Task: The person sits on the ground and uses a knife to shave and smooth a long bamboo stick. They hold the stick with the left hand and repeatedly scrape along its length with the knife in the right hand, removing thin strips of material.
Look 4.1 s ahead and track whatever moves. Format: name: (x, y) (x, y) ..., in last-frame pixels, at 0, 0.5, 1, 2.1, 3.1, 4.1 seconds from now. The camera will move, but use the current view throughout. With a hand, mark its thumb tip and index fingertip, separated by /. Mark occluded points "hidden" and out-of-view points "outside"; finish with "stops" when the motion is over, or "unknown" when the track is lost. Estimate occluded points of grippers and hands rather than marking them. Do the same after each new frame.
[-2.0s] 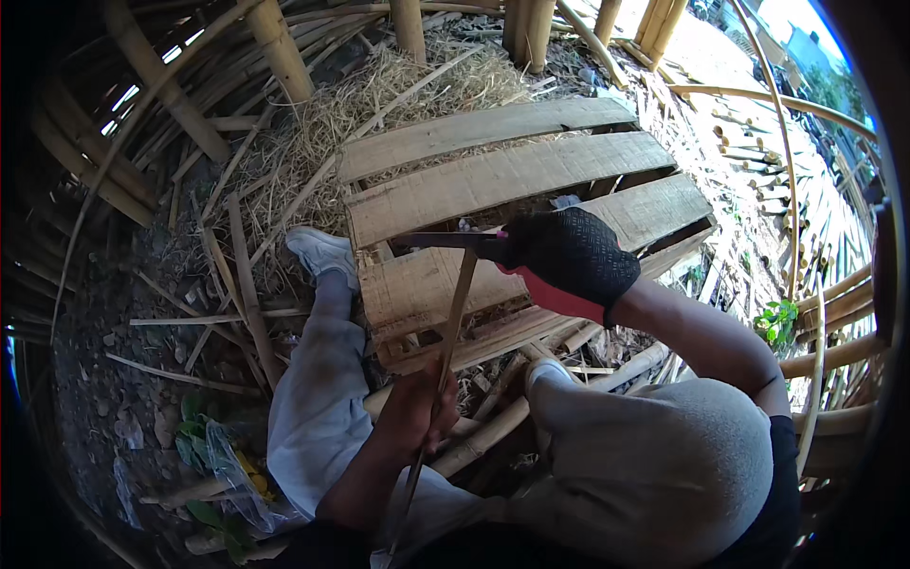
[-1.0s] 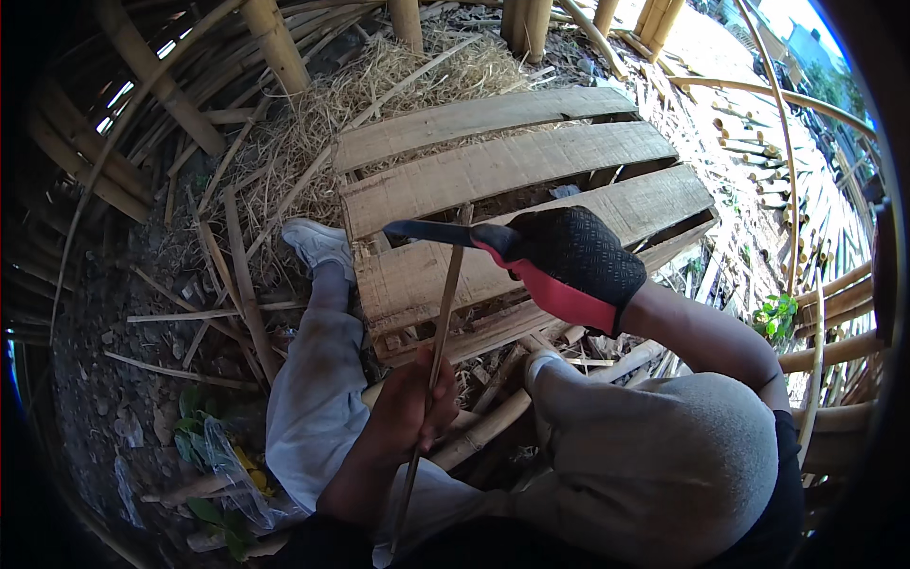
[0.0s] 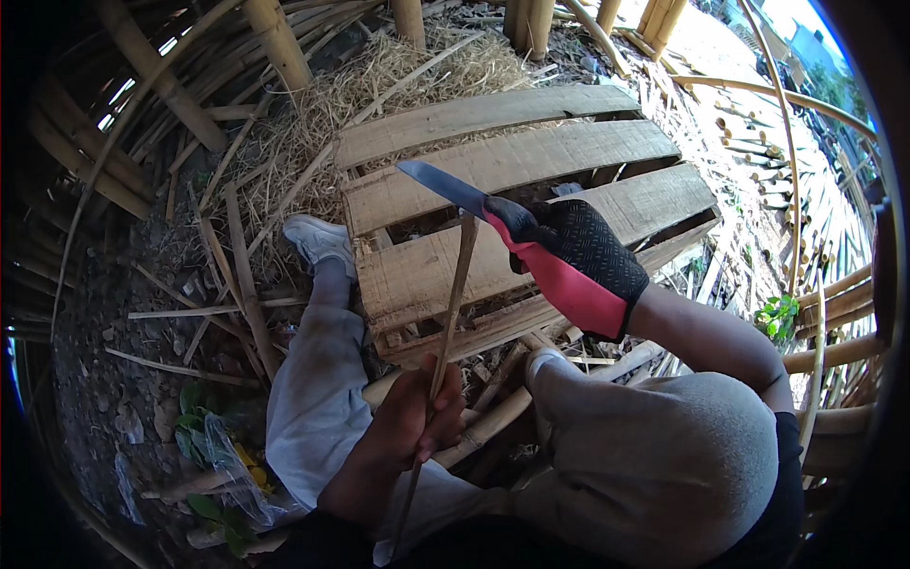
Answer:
knife with pink handle: (482, 205) (477, 214) (483, 199) (467, 224) (473, 241) (449, 281)
right hand: (513, 226)/(498, 221) (507, 241)/(501, 237) (521, 216)/(511, 217) (494, 278)/(474, 275) (497, 264)/(514, 267) (484, 292)/(477, 289)

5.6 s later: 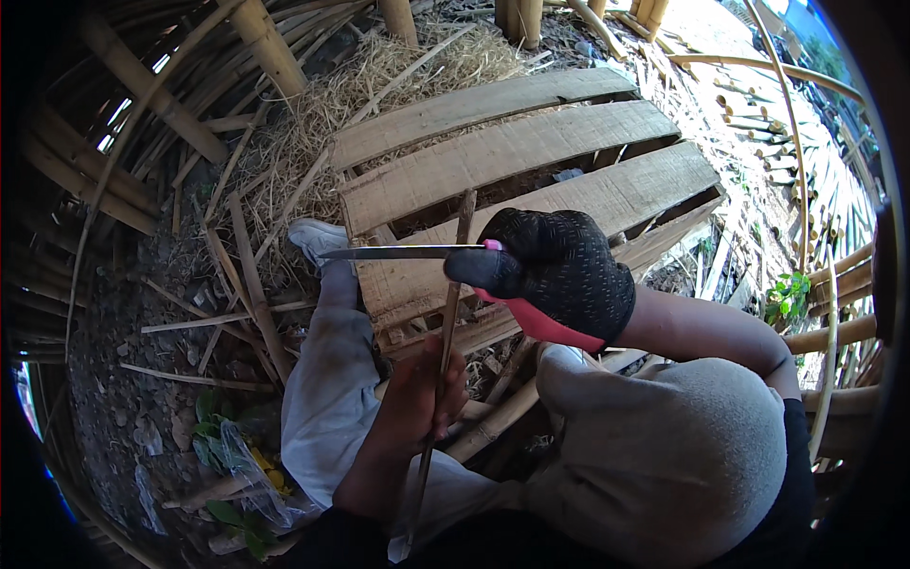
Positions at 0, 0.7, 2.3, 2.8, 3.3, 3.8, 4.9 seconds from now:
long thin bamboo strip: (446, 344) (493, 308) (469, 315) stops
knife with pink handle: (452, 252) (497, 149) (507, 120) (462, 201) (496, 154) (506, 122) (468, 241)
left hand: (424, 336)/(453, 380) (456, 384)/(476, 426) (436, 353)/(456, 401) (432, 353)/(452, 401) (455, 371)/(447, 397) (446, 361)/(442, 399) (452, 363)/(446, 389)
right hand: (462, 285)/(464, 278) (502, 169)/(516, 145) (530, 140)/(546, 163) (484, 190)/(495, 197) (512, 164)/(522, 172) (519, 131)/(544, 164) (496, 243)/(493, 238)

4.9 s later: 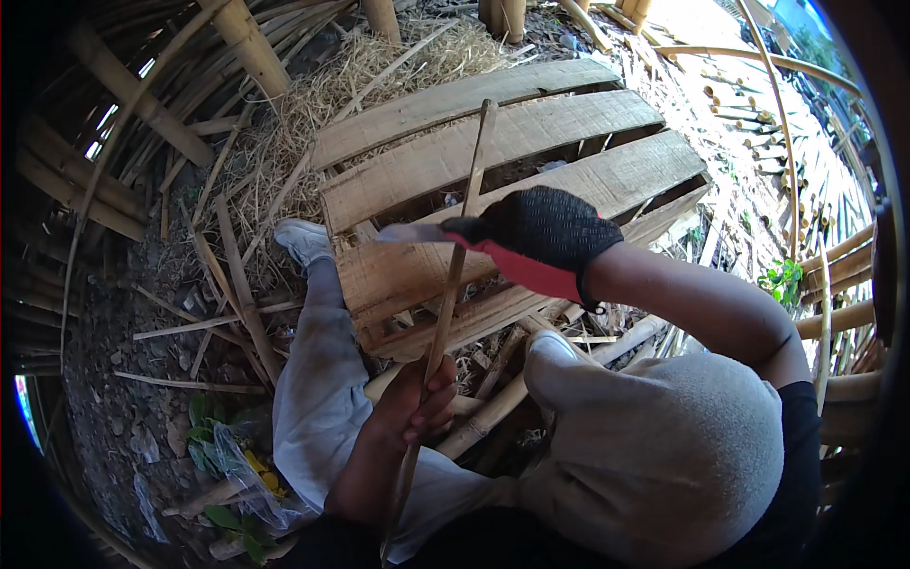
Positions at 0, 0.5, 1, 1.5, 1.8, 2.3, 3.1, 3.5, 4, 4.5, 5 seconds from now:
long thin bamboo strip: (446, 307) (449, 310) (449, 310) (453, 309) (452, 310) (451, 309) (453, 309) (447, 308) (449, 306) (450, 303) (478, 278)
knife with pink handle: (448, 233) (452, 227) (457, 249) (479, 155) (465, 185) (458, 202) (463, 183) (453, 227) (460, 203) (437, 233) (491, 116)
left hand: (437, 357)/(431, 384) (438, 352)/(436, 384) (423, 338)/(439, 387) (424, 340)/(447, 389) (426, 347)/(448, 393) (426, 345)/(448, 391) (425, 345)/(449, 391) (419, 343)/(441, 389) (419, 340)/(439, 387) (421, 341)/(441, 387) (432, 367)/(449, 410)
right hand: (476, 234)/(473, 230) (491, 234)/(481, 235) (479, 260)/(488, 261) (510, 175)/(514, 177) (492, 181)/(510, 182) (504, 200)/(499, 204) (492, 202)/(495, 209) (484, 227)/(478, 225) (480, 213)/(493, 230) (469, 246)/(466, 220) (492, 135)/(503, 115)

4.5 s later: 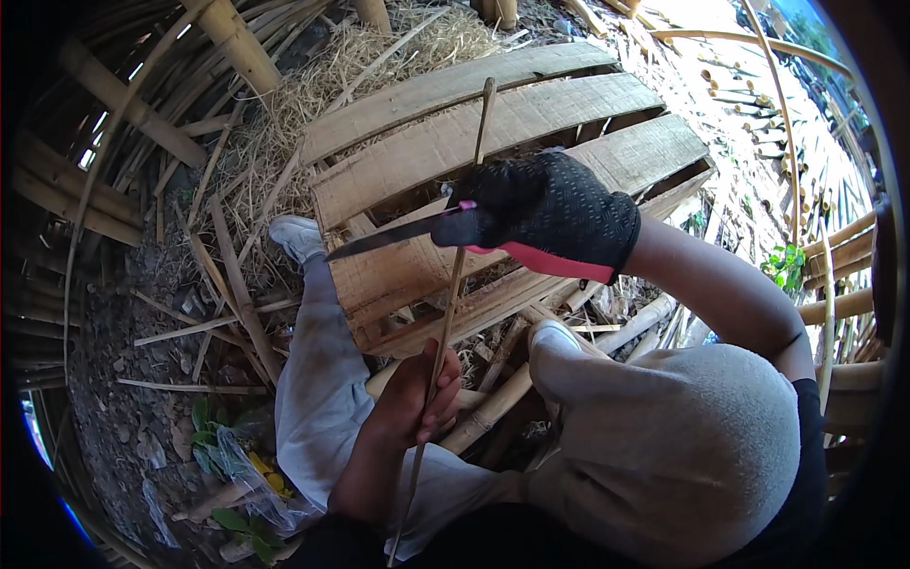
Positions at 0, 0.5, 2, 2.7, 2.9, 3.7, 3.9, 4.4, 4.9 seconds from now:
long thin bamboo strip: (452, 296) (480, 270) (467, 275) (472, 277) (474, 277) (473, 275) (479, 273) (485, 275) (488, 262)
knife with pink handle: (435, 223) (490, 100) (486, 144) (478, 159) (483, 128) (485, 180) (492, 164) (475, 243) (472, 279)
left hand: (423, 336)/(444, 383) (435, 363)/(453, 407) (434, 348)/(447, 399) (436, 344)/(450, 396) (437, 345)/(450, 398) (436, 341)/(449, 395) (443, 342)/(455, 396) stops
right hand: (470, 237)/(466, 209) (491, 119)/(502, 99) (491, 142)/(535, 164) (504, 164)/(517, 167) (513, 148)/(504, 152) (503, 191)/(511, 194) (529, 182)/(529, 185) (498, 244)/(497, 240) (496, 277)/(506, 277)

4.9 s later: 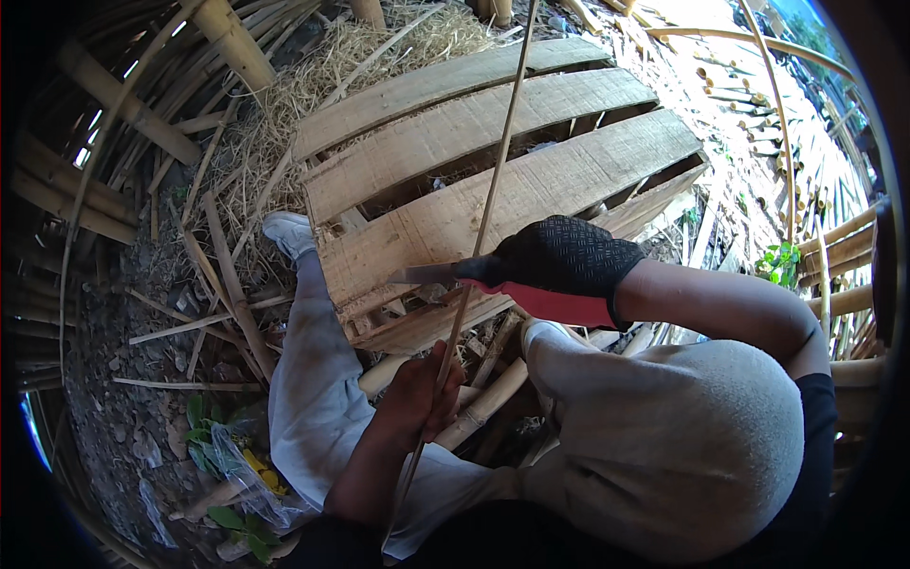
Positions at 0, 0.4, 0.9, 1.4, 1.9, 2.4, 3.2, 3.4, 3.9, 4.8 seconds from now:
long thin bamboo strip: (476, 256) (475, 270) (488, 284) (376, 263) (358, 261) (368, 254) (345, 256) (353, 254) (353, 258) (361, 264)
knife with pink handle: (459, 273) (474, 223) (483, 252) (476, 254) (470, 263) (572, 192) (547, 191) (485, 256) (439, 258) (448, 265)
left hand: (434, 336)/(447, 388) (435, 340)/(448, 393) (442, 358)/(451, 407) (370, 362)/(374, 402) (357, 357)/(363, 399) (363, 361)/(372, 402) (340, 356)/(355, 393) (347, 353)/(362, 391) (346, 354)/(361, 391) (354, 356)/(368, 397)
right hand: (483, 271)/(494, 271) (498, 238)/(519, 248) (502, 272)/(527, 273) (523, 259)/(471, 240) (542, 260)/(491, 235) (608, 225)/(585, 193) (556, 242)/(525, 204) (537, 275)/(493, 252) (517, 298)/(447, 259) (530, 290)/(463, 253)

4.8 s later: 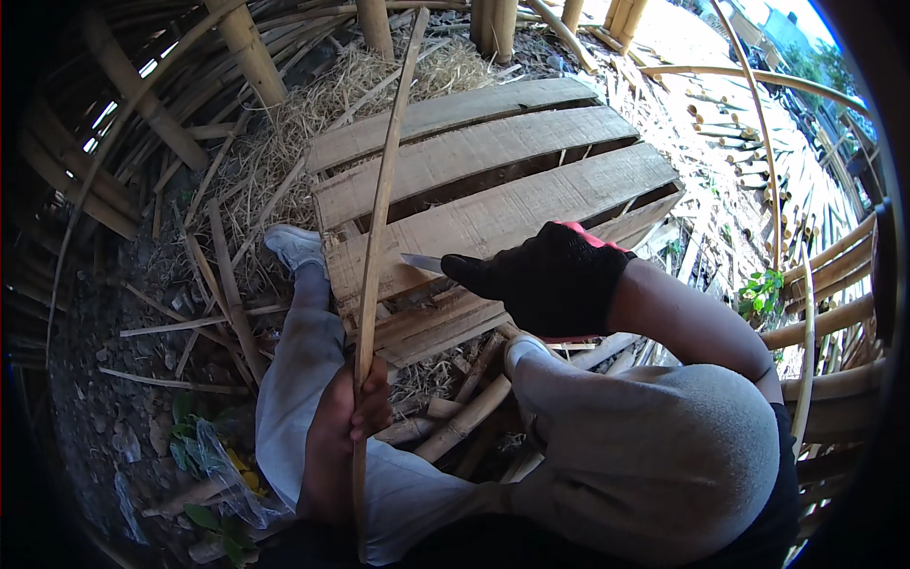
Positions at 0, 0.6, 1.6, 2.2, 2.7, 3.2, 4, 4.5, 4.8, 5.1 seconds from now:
long thin bamboo strip: (373, 265) (384, 258) (382, 261) (380, 261) (405, 267) (419, 264) (405, 271) (418, 261) stops
knife with pink handle: (451, 267) (519, 229) (479, 261) (517, 257) (506, 174) (436, 158) (407, 205) (420, 168) (434, 138) (441, 137)
left hand: (357, 349)/(367, 388) (362, 342)/(373, 383) (361, 342)/(373, 383) (363, 342)/(373, 379) (382, 351)/(394, 380) (391, 341)/(409, 377) (376, 349)/(392, 385) (392, 353)/(393, 383) stops
right hand: (522, 293)/(465, 258) (554, 277)/(524, 223) (536, 280)/(491, 240) (561, 250)/(543, 230) (531, 193)/(529, 190) (466, 188)/(468, 193) (421, 220)/(439, 221) (436, 198)/(430, 173) (457, 154)/(467, 157) (452, 142)/(456, 146)

